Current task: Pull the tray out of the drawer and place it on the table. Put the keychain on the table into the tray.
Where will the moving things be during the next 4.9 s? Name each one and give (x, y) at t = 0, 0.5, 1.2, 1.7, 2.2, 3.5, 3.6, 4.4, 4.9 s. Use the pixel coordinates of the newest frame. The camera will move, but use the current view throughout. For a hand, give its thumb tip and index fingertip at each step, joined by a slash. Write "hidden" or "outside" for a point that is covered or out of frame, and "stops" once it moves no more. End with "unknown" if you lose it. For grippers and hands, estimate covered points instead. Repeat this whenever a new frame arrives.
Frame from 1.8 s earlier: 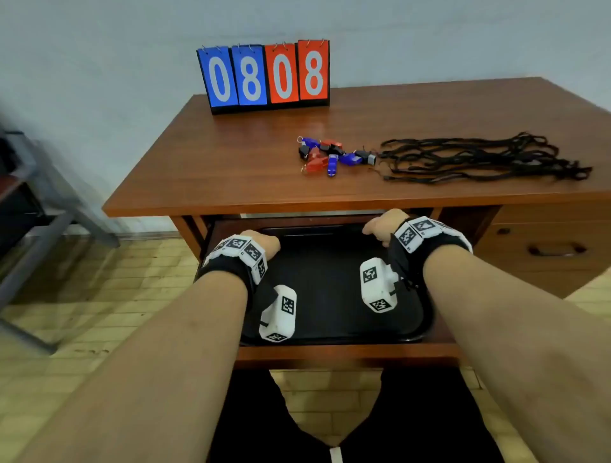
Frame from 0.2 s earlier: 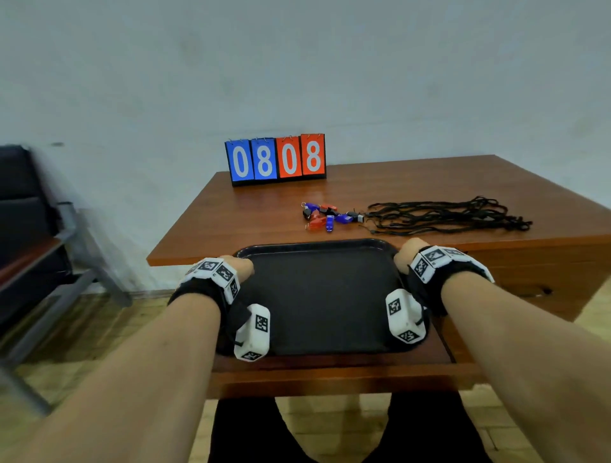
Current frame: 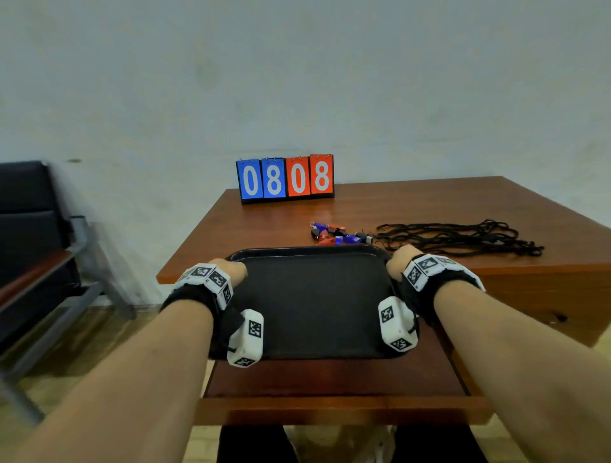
black plastic tray: (313, 303) (310, 289) (314, 267) (317, 260) stops
black whistle keychain: (315, 232) (315, 232) (315, 232) (315, 232) (315, 232) (312, 228) (311, 228) (321, 228) (301, 224)
red whistle keychain: (336, 229) (336, 229) (336, 229) (336, 229) (336, 229) (335, 222) (334, 221) (321, 216) (319, 208)
left hand: (246, 272)/(232, 278) (254, 265)/(240, 270) (268, 242)/(254, 246) (274, 226)/(262, 222) (288, 212)/(283, 213) (306, 201)/(307, 202) (307, 204)/(308, 204) (319, 212)/(321, 211) (297, 214)/(300, 210)
right hand: (389, 265)/(394, 275) (375, 255)/(378, 261) (367, 236)/(369, 243) (365, 224)/(366, 228) (353, 214)/(355, 221) (333, 214)/(337, 218) (332, 216)/(338, 219) (322, 211)/(321, 209) (315, 201)/(321, 202)

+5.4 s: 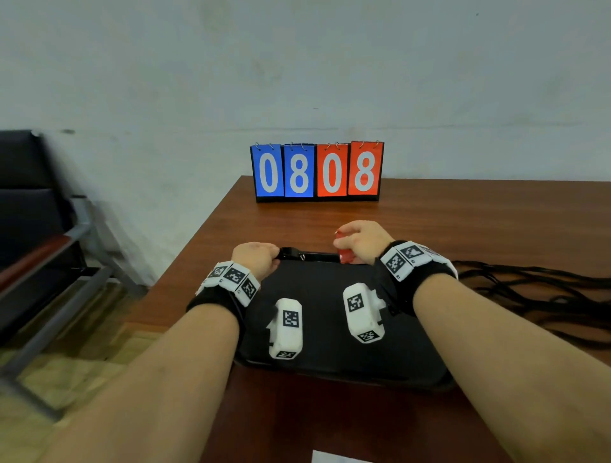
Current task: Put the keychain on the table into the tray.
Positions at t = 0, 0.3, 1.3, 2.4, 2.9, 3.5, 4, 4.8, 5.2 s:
black whistle keychain: (289, 254) (269, 245) (307, 263) (283, 262) stops
red whistle keychain: (344, 248) (339, 252) (348, 258) (271, 290) (274, 286) (275, 273) (275, 284) hidden hidden
left hand: (276, 253)/(282, 248) (262, 246)/(266, 238) (310, 269)/(308, 255) (245, 258)/(251, 250) (242, 253)/(248, 250) (245, 253)/(252, 250) (248, 251)/(253, 249) (366, 242)/(363, 240) (362, 247)/(360, 245)
right hand: (337, 243)/(336, 232) (330, 245)/(331, 237) (340, 258)/(337, 250) (291, 273)/(287, 274) (278, 288)/(282, 282) (276, 272)/(285, 273) (280, 287)/(283, 278) (393, 248)/(390, 246) (384, 254)/(387, 251)

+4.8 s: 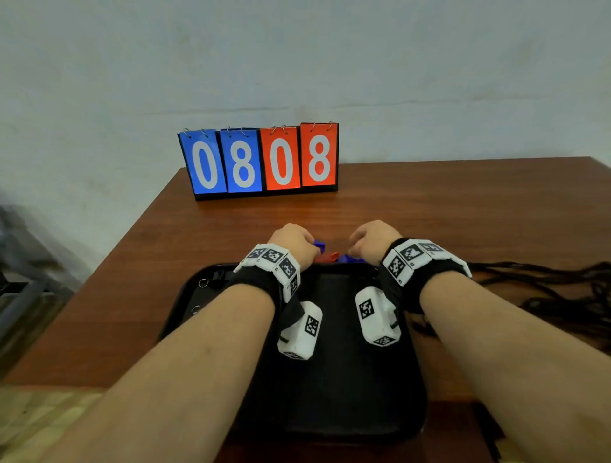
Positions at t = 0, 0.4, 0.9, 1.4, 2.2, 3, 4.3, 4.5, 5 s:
red whistle keychain: hidden hidden (303, 242) (275, 251) (218, 277) (222, 324) (205, 318) stops
blue whistle keychain: (349, 259) (348, 255) (345, 250) (320, 255) (260, 269) (248, 286) (202, 333) (193, 345) (184, 349)
left hand: (320, 247)/(316, 244) (317, 251)/(315, 248) (300, 231)/(298, 219) (255, 252)/(268, 237) (208, 281)/(210, 271) (206, 336)/(220, 314) (153, 330)/(179, 305) (142, 342)/(172, 324) (142, 318)/(161, 308)
right hand: (351, 252)/(349, 248) (343, 259)/(346, 253) (349, 246)/(358, 255) (300, 245)/(304, 246) (266, 272)/(267, 259) (252, 282)/(256, 274) (210, 338)/(208, 321) (203, 350)/(201, 331) (193, 354)/(194, 331)

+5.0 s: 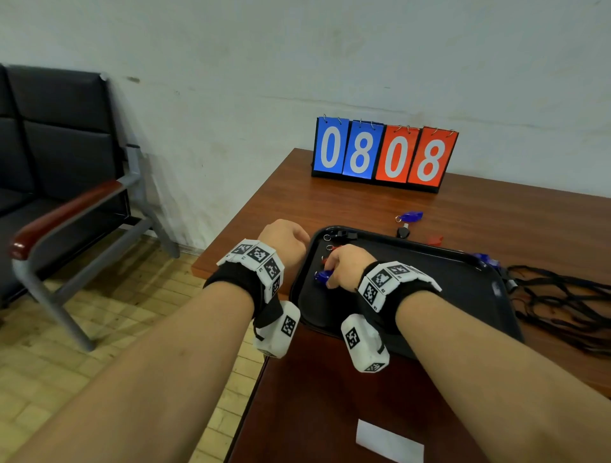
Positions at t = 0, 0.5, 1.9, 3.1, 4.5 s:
blue whistle keychain: (323, 277) (336, 285) stops
black whistle keychain: (403, 231) hidden hidden (406, 213) (335, 310)
red whistle keychain: (435, 242) hidden hidden (444, 205) (380, 261)
left hand: (297, 246)/(311, 243) (326, 224)/(334, 221) (406, 231)/(401, 228) (417, 190)/(408, 195) (321, 307)/(329, 292)
right hand: (329, 283)/(326, 268) (377, 237)/(375, 237) (433, 244)/(424, 241) (435, 211)/(439, 206) (378, 265)/(380, 256)

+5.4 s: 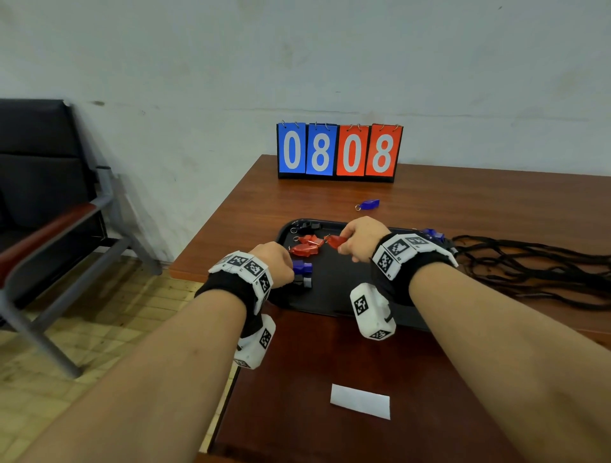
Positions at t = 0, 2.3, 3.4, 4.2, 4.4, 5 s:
blue whistle keychain: (433, 235) hidden (464, 211) (495, 217) (497, 213) (409, 215)
black whistle keychain: hidden hidden hidden (462, 225) (469, 217) (372, 197)
left hand: (287, 272)/(293, 269) (380, 209)/(381, 216) (443, 223)/(438, 229) (463, 235)/(462, 236) (469, 217)/(463, 210) (374, 193)/(369, 184)
right hand: (338, 249)/(339, 240) (425, 229)/(428, 232) (464, 208)/(460, 214) (488, 215)/(483, 220) (492, 212)/(488, 213) (407, 223)/(402, 216)

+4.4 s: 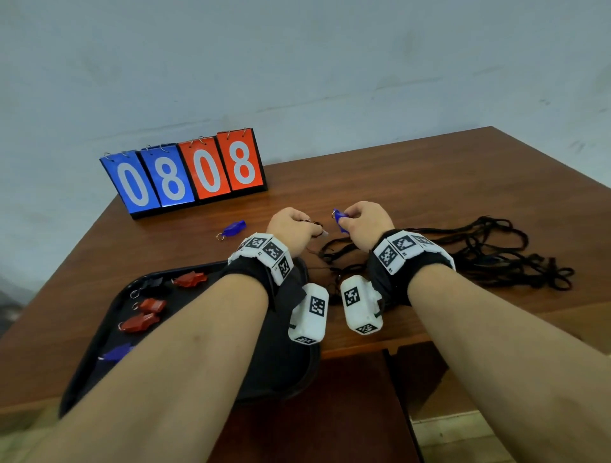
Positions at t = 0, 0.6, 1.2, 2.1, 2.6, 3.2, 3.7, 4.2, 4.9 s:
blue whistle keychain: (341, 220) (225, 261) (171, 309) (166, 312) (166, 312) (166, 312) (166, 312) hidden hidden
black whistle keychain: (319, 228) (185, 244) (100, 281) (133, 290) (145, 303) (169, 322) (172, 322) hidden hidden
left hand: (320, 227)/(310, 221) (184, 240)/(179, 228) (97, 285)/(91, 272) (126, 292)/(125, 277) (138, 317)/(140, 300) (119, 304)/(119, 301) (125, 293)/(126, 290) (200, 227)/(201, 228) (240, 233)/(236, 232)
right hand: (340, 217)/(340, 217) (232, 267)/(233, 254) (185, 307)/(190, 299) (171, 301)/(178, 269) (144, 313)/(150, 298) (168, 323)/(179, 311) (176, 319)/(183, 303) (234, 232)/(235, 234) (273, 221)/(271, 224)

